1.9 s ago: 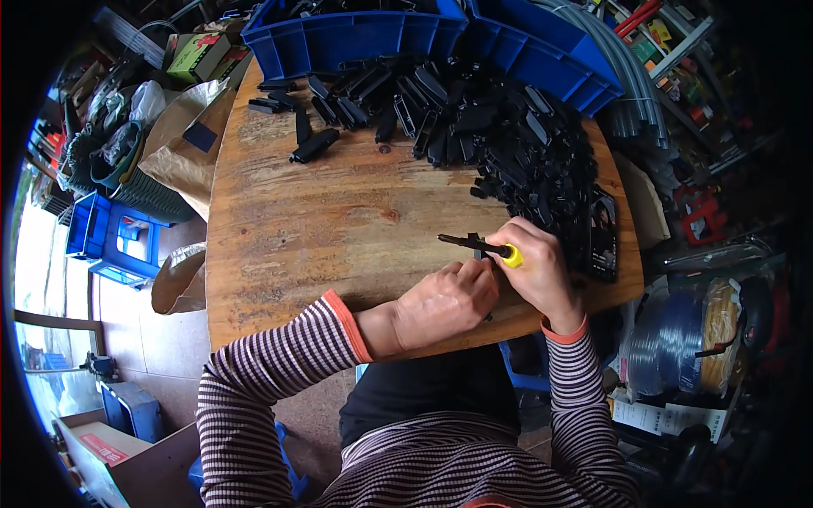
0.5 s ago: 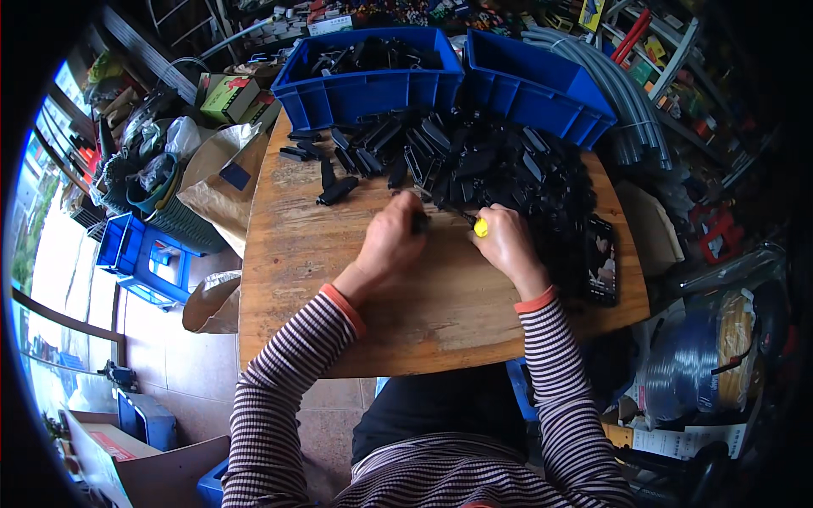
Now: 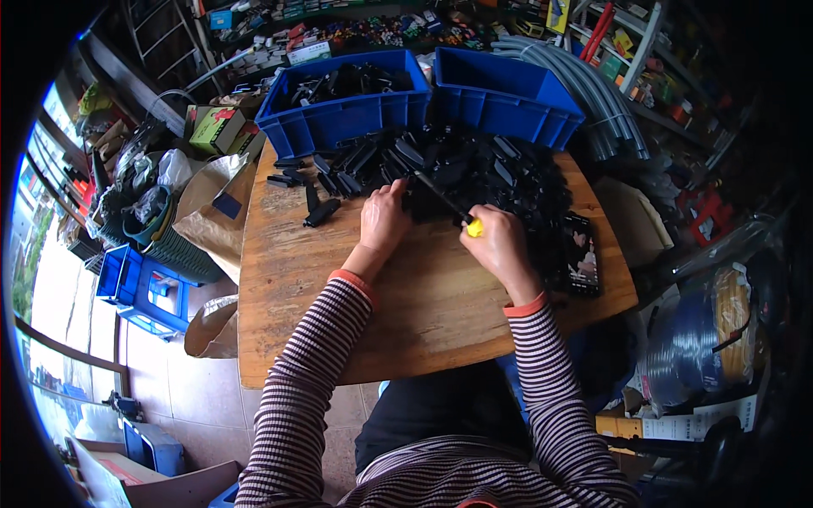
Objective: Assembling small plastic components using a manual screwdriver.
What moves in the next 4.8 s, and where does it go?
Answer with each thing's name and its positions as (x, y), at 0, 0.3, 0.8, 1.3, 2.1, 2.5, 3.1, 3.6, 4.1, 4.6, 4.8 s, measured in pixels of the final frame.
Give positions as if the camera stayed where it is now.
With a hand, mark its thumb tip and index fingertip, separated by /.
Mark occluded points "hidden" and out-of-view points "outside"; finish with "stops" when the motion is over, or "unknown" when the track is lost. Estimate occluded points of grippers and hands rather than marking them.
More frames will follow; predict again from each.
yellow-handled screwdriver: (465, 218) (488, 239) (470, 272) (460, 288) (537, 224) (560, 295) (520, 305) (511, 304) (521, 298) (529, 297) (533, 296)
black plastic housing: (417, 272) (432, 296) (459, 338) (464, 346) (458, 341) (425, 285) hidden hidden hidden hidden hidden
black plastic housing: (408, 197) (423, 249) (449, 281) (450, 281) (449, 280) (439, 277) hidden hidden hidden hidden hidden
black plastic housing: hidden hidden hidden hidden hidden hidden hidden (440, 237) (462, 288) stops
left hand: (405, 200)/(400, 186) (421, 249)/(420, 238) (447, 328)/(456, 305) (447, 336)/(457, 315) (449, 329)/(466, 309) (419, 285)/(438, 265) (344, 48)/(321, 28) (422, 238)/(441, 224) (448, 372)/(471, 357) outside (469, 370)/(498, 350)
right hand: (464, 232)/(469, 223) (474, 245)/(482, 241) (463, 273)/(467, 265) (459, 283)/(456, 272) (489, 227)/(496, 227) (549, 300)/(557, 299) (522, 311)/(529, 299) (519, 309)/(520, 294) (524, 304)/(525, 292) (528, 302)/(531, 289) (526, 297)/(532, 288)

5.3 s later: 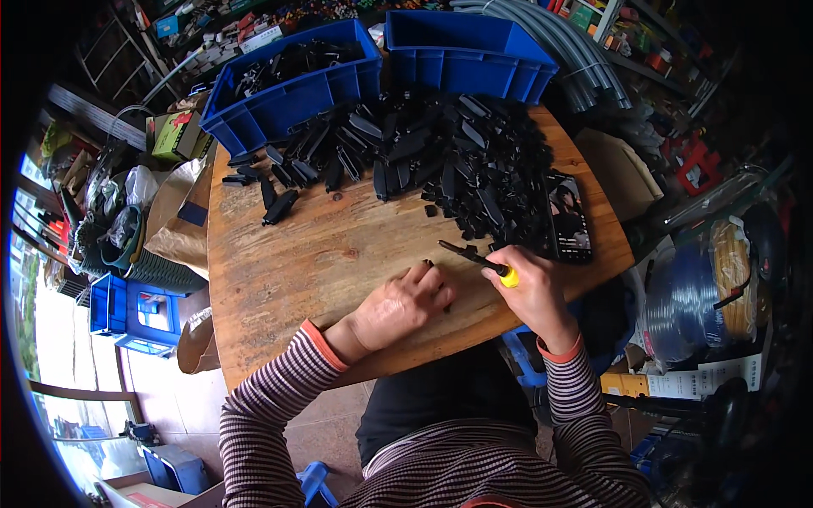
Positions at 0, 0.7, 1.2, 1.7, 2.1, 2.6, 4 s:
yellow-handled screwdriver: (498, 269) (454, 269) (440, 281) (451, 249) (528, 199) (495, 260) (444, 284)
black plastic housing: (429, 269) (425, 270) (426, 274) (426, 278) (427, 275) (375, 176) (451, 344)
black plastic housing: (380, 180) (380, 180) (380, 180) (380, 180) (380, 180) (381, 180) (440, 275)
left hand: (428, 303)/(451, 280) (430, 329)/(447, 299) (430, 336)/(444, 305) (428, 336)/(445, 303) (432, 330)/(451, 302) (385, 186)/(378, 162) (441, 341)/(455, 305)
right hand: (488, 274)/(496, 262) (449, 270)/(448, 262) (444, 274)/(438, 267) (434, 254)/(436, 250) (458, 215)/(469, 211) (489, 272)/(491, 255) (454, 274)/(449, 266)

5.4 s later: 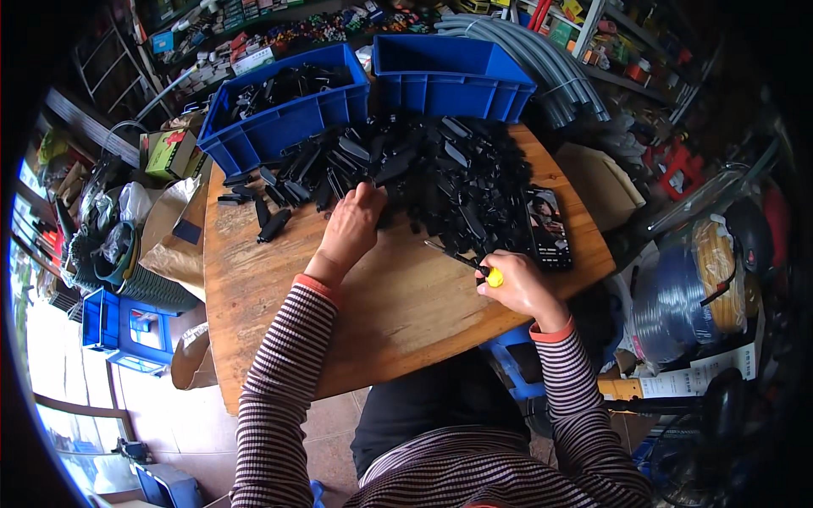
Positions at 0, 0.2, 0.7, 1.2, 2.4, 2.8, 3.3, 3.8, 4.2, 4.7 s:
yellow-handled screwdriver: (484, 271) (481, 276) (484, 274) (447, 283) (510, 280) (477, 288) (469, 278) (471, 272) (462, 268) (441, 273)
black plastic housing: hidden hidden (434, 346) (436, 370) (431, 333) hidden hidden hidden hidden hidden
black plastic housing: (382, 213) (374, 225) (430, 290) (433, 298) (439, 327) hidden hidden hidden hidden hidden
left hand: (368, 217)/(383, 197) (354, 224)/(371, 206) (414, 323)/(437, 310) (432, 354)/(443, 339) (411, 318)/(431, 302) (281, 78)/(288, 59) (334, 164)/(344, 147) (411, 308)/(422, 285) (414, 324)/(438, 303) (427, 327)/(444, 304)
right hand: (481, 287)/(486, 273) (477, 288)/(485, 276) (471, 282)/(479, 273) (441, 286)/(443, 279) (504, 284)/(509, 272) (481, 293)/(480, 278) (475, 289)/(474, 275) (460, 282)/(468, 271) (447, 275)/(452, 265) (443, 273)/(439, 264)

